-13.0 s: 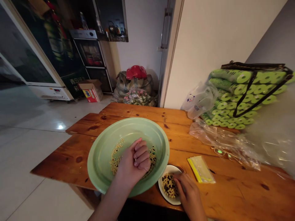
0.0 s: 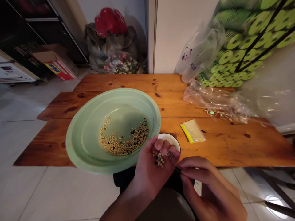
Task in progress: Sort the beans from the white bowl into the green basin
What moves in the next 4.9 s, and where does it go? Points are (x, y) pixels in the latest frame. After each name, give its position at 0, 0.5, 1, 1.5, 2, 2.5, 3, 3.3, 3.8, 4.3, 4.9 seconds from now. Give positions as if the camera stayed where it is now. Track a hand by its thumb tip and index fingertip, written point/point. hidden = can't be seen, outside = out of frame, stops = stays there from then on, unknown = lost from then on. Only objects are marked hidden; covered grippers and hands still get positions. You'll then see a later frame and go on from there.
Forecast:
handful of yellow and black beans: (159, 158) (157, 151) (158, 150) (159, 148) (154, 147) (154, 145) (153, 145) (151, 145) (152, 144) (150, 144) (147, 141)
left hand: (159, 137)/(156, 150) (156, 134)/(156, 140) (156, 133)/(162, 126) (158, 133)/(163, 126) (153, 132)/(157, 124) (151, 131)/(156, 123) (150, 131)/(155, 124) (148, 130)/(153, 124) (148, 130)/(155, 123) (146, 130)/(153, 124) (141, 128)/(149, 121)
right hand: (184, 177)/(182, 178) (182, 168)/(179, 169) (180, 163)/(176, 160) (179, 161)/(176, 158) (174, 162)/(171, 161) (170, 159)/(167, 156) (169, 159)/(165, 155) (168, 158)/(163, 155) (167, 158)/(164, 156) (165, 159)/(163, 157) (166, 154)/(161, 149)

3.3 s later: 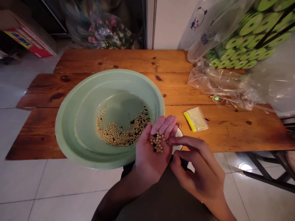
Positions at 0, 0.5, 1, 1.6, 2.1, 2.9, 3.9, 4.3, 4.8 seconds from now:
handful of yellow and black beans: (158, 142) (158, 142) (157, 142) (152, 139) (149, 137) (141, 138) (149, 147) (151, 148) (151, 148)
left hand: (152, 124)/(160, 119) (152, 124)/(162, 119) (150, 124)/(160, 120) (144, 123)/(155, 116) (143, 122)/(150, 113) (135, 124)/(139, 115) (144, 129)/(153, 120) (146, 129)/(155, 120) (146, 129)/(157, 121)
right hand: (177, 157)/(173, 156) (176, 157)/(173, 156) (174, 158)/(172, 157) (173, 150)/(168, 146) (175, 145)/(167, 131) (174, 138)/(169, 135) (167, 154)/(162, 142) (165, 152)/(161, 143) (165, 153)/(162, 144)

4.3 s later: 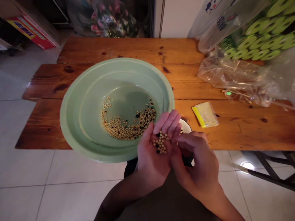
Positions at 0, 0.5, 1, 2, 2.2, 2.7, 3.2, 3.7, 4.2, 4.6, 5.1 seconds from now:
handful of yellow and black beans: (161, 142) (161, 143) (160, 142) (153, 145) (149, 144) (155, 143) (159, 148) (160, 150) (161, 149) (156, 148) (152, 146)
left hand: (154, 122)/(166, 113) (155, 123)/(169, 114) (153, 123)/(167, 113) (145, 124)/(155, 114) (139, 125)/(148, 114) (146, 124)/(157, 114) (153, 126)/(167, 120) (153, 127)/(169, 121) (155, 127)/(170, 121) (150, 126)/(164, 117) (144, 126)/(157, 116)
right hand: (175, 147)/(173, 138) (176, 149)/(173, 139) (178, 147)/(172, 144) (194, 137)/(189, 137) (192, 132)/(191, 131) (184, 142)/(181, 133) (177, 148)/(173, 145) (176, 149)/(173, 145) (177, 149)/(170, 145) (197, 145)/(184, 129) (186, 133)/(183, 134)

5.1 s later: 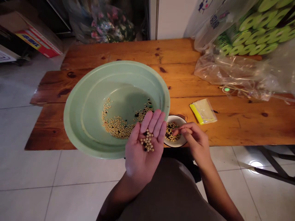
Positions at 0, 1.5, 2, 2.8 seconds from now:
handful of yellow and black beans: (147, 141) (156, 144) (156, 143) (158, 144)
left hand: (140, 123)/(150, 112) (152, 125)/(164, 117) (151, 126)/(165, 117) (153, 125)/(166, 115)
right hand: (182, 129)/(179, 131) (167, 137)/(161, 132) (166, 138)/(160, 134) (168, 141)/(163, 134)

